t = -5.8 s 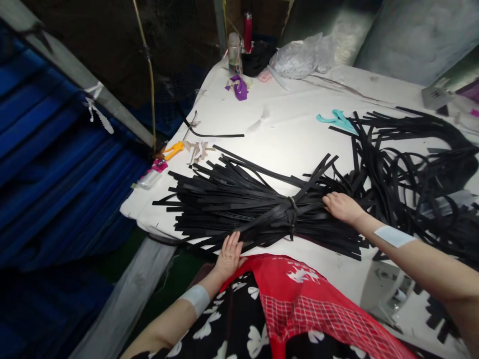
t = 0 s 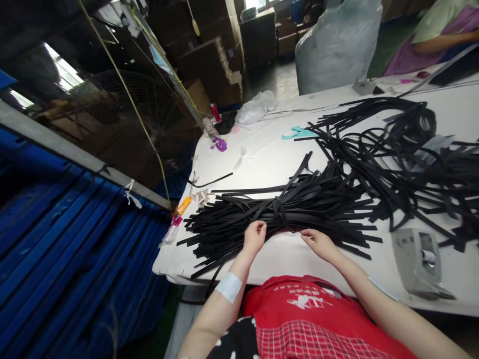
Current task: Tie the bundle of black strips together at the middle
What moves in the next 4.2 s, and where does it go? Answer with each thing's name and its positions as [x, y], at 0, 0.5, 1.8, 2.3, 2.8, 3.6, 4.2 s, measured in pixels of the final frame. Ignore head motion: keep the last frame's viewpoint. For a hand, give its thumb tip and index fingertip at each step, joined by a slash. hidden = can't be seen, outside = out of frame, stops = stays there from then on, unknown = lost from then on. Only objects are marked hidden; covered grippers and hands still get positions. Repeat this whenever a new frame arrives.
bundle of black strips: [275, 214] [276, 211] [312, 200] [299, 204] [288, 209] [271, 215] [267, 215]
left hand: [265, 226]/[266, 226] [275, 204]/[276, 214] unknown
right hand: [302, 236]/[299, 235] [285, 215]/[284, 217] [281, 205]/[283, 208] unknown

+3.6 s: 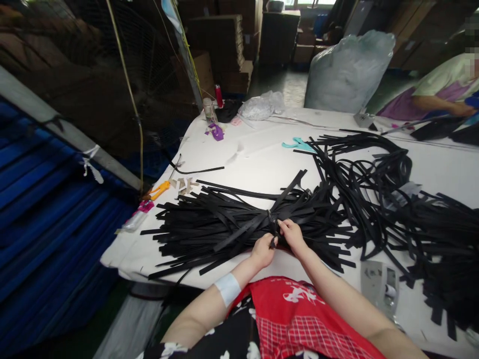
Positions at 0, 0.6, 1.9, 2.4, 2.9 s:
bundle of black strips: [258, 224] [254, 227] [264, 222] [271, 222] [278, 221]
left hand: [276, 238]/[278, 245] [259, 221]/[264, 234] [261, 207]/[261, 211] unknown
right hand: [276, 220]/[280, 230] [287, 219]/[287, 227] [292, 242]/[296, 254] unknown

